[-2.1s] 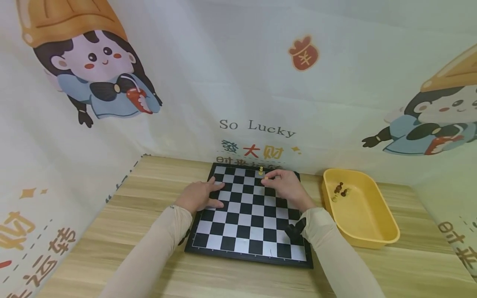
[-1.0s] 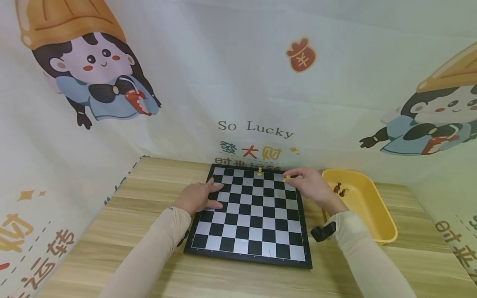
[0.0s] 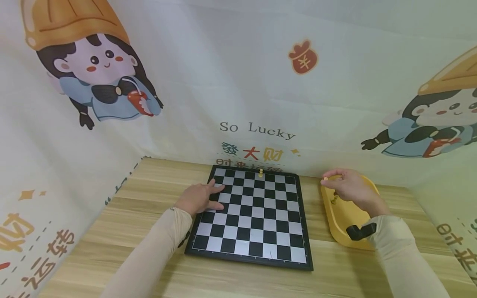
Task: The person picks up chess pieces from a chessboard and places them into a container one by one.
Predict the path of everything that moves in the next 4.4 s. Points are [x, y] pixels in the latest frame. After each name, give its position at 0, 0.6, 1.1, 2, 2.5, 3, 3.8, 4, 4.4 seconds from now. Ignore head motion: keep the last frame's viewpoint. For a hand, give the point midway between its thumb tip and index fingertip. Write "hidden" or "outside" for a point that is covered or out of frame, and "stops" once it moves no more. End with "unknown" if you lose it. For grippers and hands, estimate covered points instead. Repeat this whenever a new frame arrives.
small cream chess pawn: [325, 180] [339, 186] [339, 196] [339, 200] stops
right hand: [310, 179] [324, 183] [326, 192] [327, 195] [328, 192] [324, 183] [309, 176] [303, 175] [295, 172]

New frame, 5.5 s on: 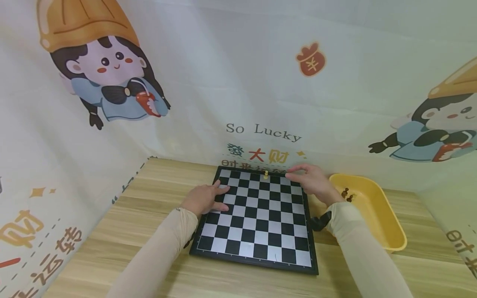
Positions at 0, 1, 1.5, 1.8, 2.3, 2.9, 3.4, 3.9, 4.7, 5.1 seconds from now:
tall cream chess piece: [266, 175] [266, 175] [266, 175] [266, 175] [266, 175] [265, 175] [266, 175] [268, 174] [280, 172] [285, 172]
right hand: [278, 171] [261, 172] [259, 171] [258, 173] [257, 172] [257, 174] [257, 175] [259, 173] [269, 171] [275, 172]

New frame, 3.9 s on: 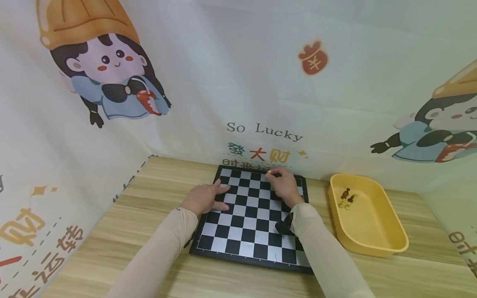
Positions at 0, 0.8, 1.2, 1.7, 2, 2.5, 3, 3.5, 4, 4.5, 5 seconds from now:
tall cream chess piece: [269, 173] [280, 172] [286, 172] [298, 167] [307, 167] [320, 170] [337, 170] [350, 173] [357, 180] [359, 188] [363, 192]
right hand: [260, 172] [270, 170] [275, 171] [286, 168] [292, 168] [305, 172] [321, 170] [333, 171] [340, 176] [343, 183] [345, 186]

